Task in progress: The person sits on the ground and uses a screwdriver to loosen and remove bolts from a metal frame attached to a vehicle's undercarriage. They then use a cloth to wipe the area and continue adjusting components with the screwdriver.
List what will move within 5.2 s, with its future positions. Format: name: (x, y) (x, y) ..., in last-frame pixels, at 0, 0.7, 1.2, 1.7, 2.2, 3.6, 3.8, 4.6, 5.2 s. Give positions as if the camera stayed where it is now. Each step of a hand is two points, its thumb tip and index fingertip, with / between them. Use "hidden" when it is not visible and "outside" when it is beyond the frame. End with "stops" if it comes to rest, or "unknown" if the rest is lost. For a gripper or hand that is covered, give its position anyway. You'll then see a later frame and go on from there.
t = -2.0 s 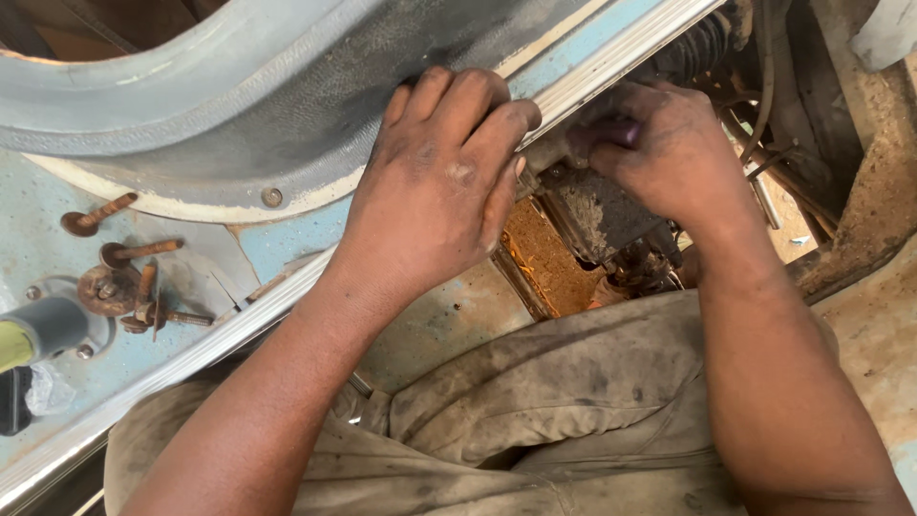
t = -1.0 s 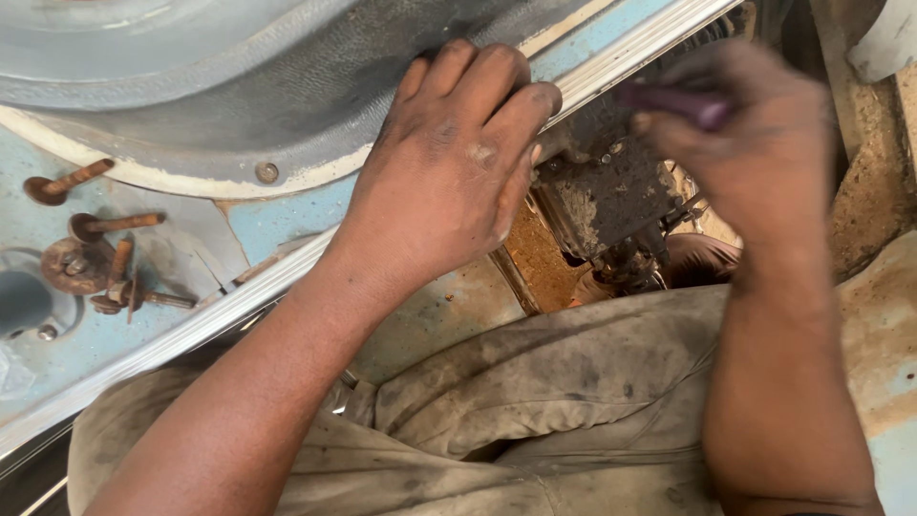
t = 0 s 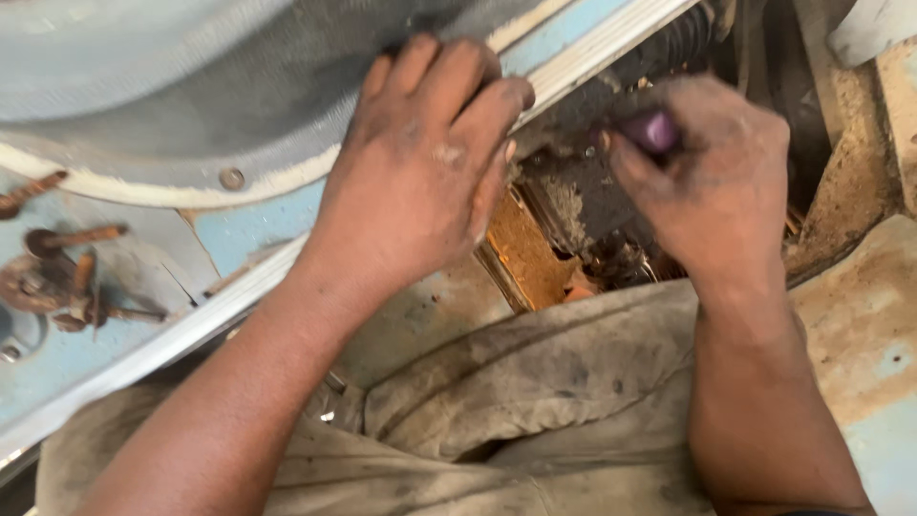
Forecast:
purple-handled screwdriver: (636, 132) (653, 139) (647, 103) (637, 107) (673, 115) (640, 110) (642, 115) (600, 123) (594, 140)
left hand: (504, 134)/(527, 72) (505, 132)/(515, 82) (499, 135)/(514, 74) (508, 147)/(521, 96) (496, 145)/(507, 99) (506, 141)/(516, 93) stops
right hand: (629, 123)/(645, 118) (633, 126)/(650, 105) (637, 104)/(657, 103) (627, 104)/(662, 111) (627, 105)/(659, 96) (614, 102)/(631, 101) (605, 102)/(616, 93) (580, 120)/(607, 107) (598, 152)/(605, 128)

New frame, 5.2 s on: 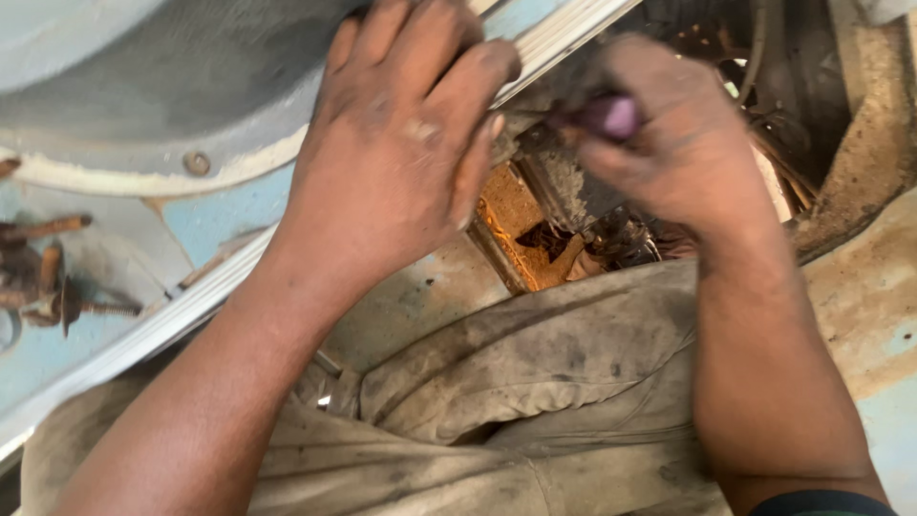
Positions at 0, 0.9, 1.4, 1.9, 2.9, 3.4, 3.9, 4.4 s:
purple-handled screwdriver: (587, 118) (657, 69) (658, 64) (669, 64) (659, 51) (647, 46) (651, 35) (631, 58)
right hand: (592, 131)/(598, 104) (682, 14)/(669, 34) (656, 37)/(664, 37) (675, 29)/(671, 31) (626, 47)/(635, 44) (643, 19)/(645, 16) (615, 53)/(634, 13) (618, 29)/(617, 31)

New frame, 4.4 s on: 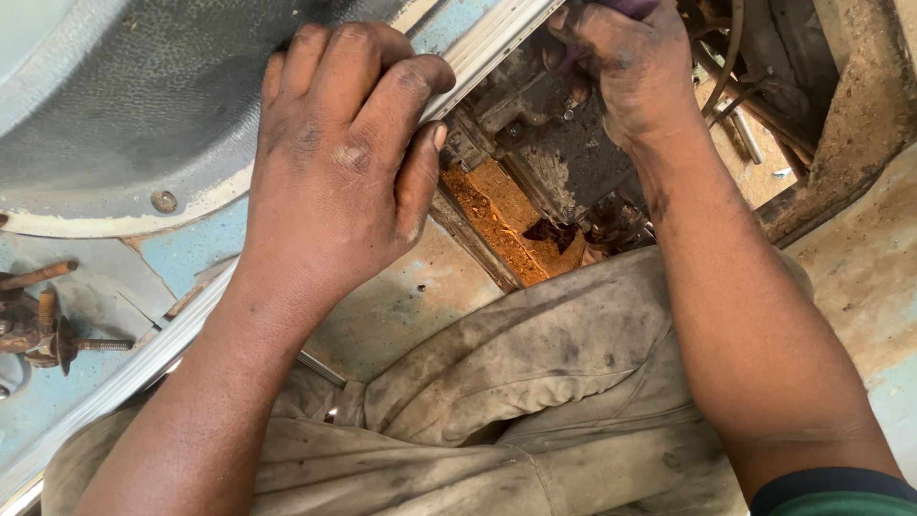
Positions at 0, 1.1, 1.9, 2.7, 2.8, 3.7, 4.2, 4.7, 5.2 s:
purple-handled screwdriver: (580, 43) (547, 187) (446, 273) (442, 280) (436, 265) (432, 269) (426, 286) (432, 274) (447, 244)
left hand: (428, 129)/(428, 90) (401, 151)/(403, 115) (413, 166)/(419, 101) (417, 160)/(420, 98) (421, 154)/(419, 96) (428, 164)/(433, 101) (417, 154)/(416, 89) (421, 166)/(413, 97) (423, 162)/(421, 93)
right hand: (560, 16)/(562, 18) (502, 193)/(500, 172) (439, 278)/(418, 256) (424, 287)/(414, 243) (433, 276)/(407, 232) (437, 252)/(423, 222) (421, 273)/(406, 228) (447, 271)/(435, 233) (443, 260)/(446, 221)

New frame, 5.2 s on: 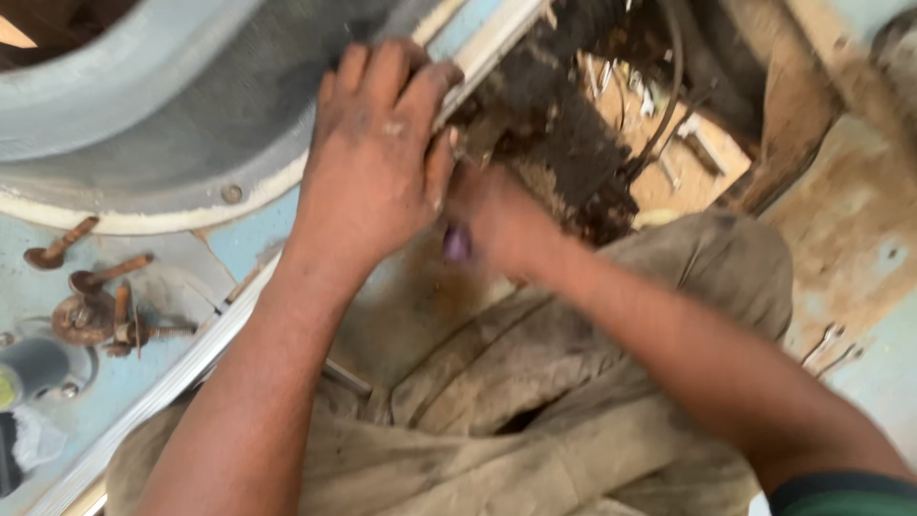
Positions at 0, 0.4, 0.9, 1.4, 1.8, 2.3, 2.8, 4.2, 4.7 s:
purple-handled screwdriver: (456, 238) (464, 237) (469, 269) (455, 285) (477, 234) (478, 248) (464, 281) (509, 224) (576, 138)
left hand: (445, 132)/(447, 71) (441, 143)/(443, 80) (454, 148)/(450, 78) (439, 134)/(426, 75) (448, 148)/(443, 90) (444, 138)/(443, 94) (441, 132)/(429, 86) (437, 135)/(434, 96) (424, 108)/(432, 94)
right hand: (453, 252)/(453, 217) (444, 268)/(435, 213) (462, 240)/(454, 209) (459, 277)/(434, 254) (463, 253)/(426, 231) (479, 259)/(478, 245) (467, 267)/(439, 249) (488, 223)/(454, 195) (526, 167)/(524, 152)

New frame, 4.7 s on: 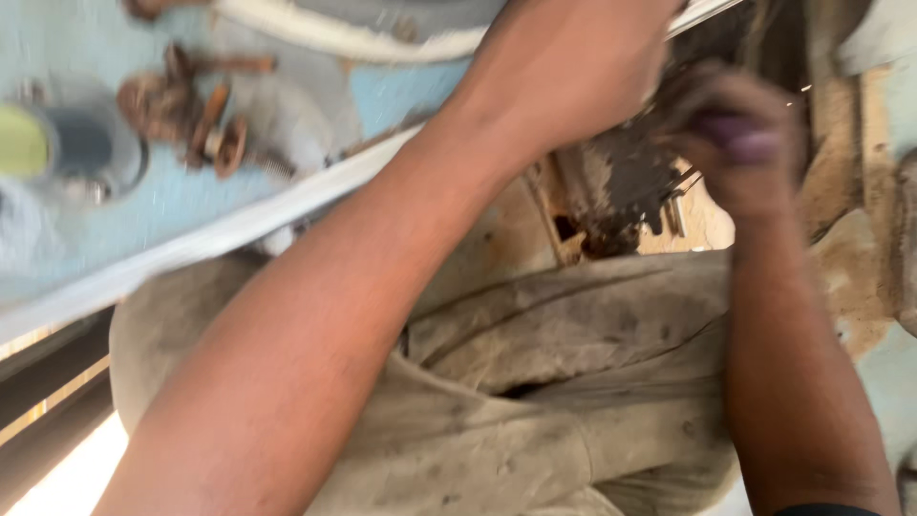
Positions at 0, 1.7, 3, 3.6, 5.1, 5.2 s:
purple-handled screwdriver: (724, 133) (614, 181) (546, 208) (694, 119) (662, 167) (686, 161)
right hand: (647, 143)/(664, 126) (592, 164)/(577, 145) (551, 213)/(539, 179) (658, 133)/(673, 111) (657, 187)/(654, 168) (660, 181)/(661, 154)

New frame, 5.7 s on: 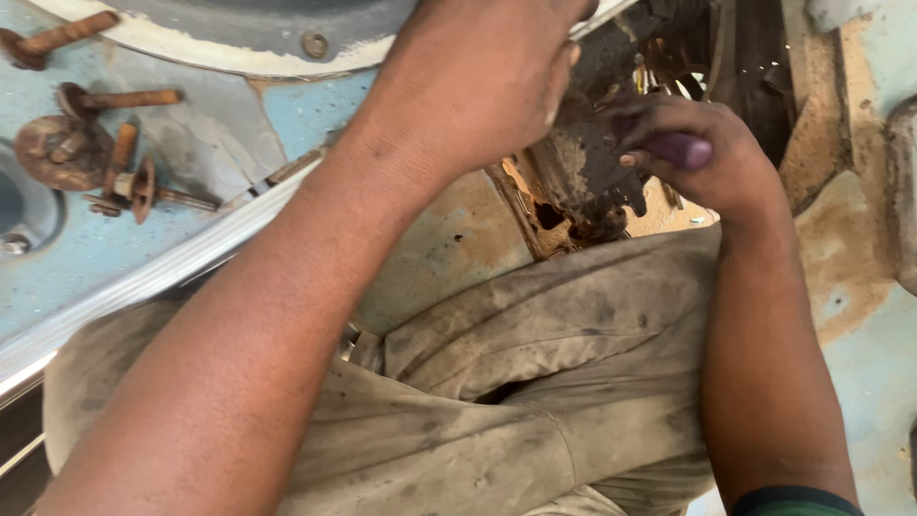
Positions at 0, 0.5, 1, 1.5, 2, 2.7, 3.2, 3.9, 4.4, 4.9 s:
purple-handled screwdriver: (662, 146) (655, 128) (663, 116) (643, 118) (529, 246) (505, 215) (501, 236) (602, 187) (516, 215) (519, 185)
right hand: (609, 171)/(609, 148) (617, 141)/(637, 123) (623, 122)/(639, 111) (613, 124)/(628, 107) (528, 255)/(521, 222) (492, 228)/(508, 211) (498, 239)/(502, 210) (560, 209)/(574, 199) (504, 235)/(520, 208) (504, 185)/(527, 178)

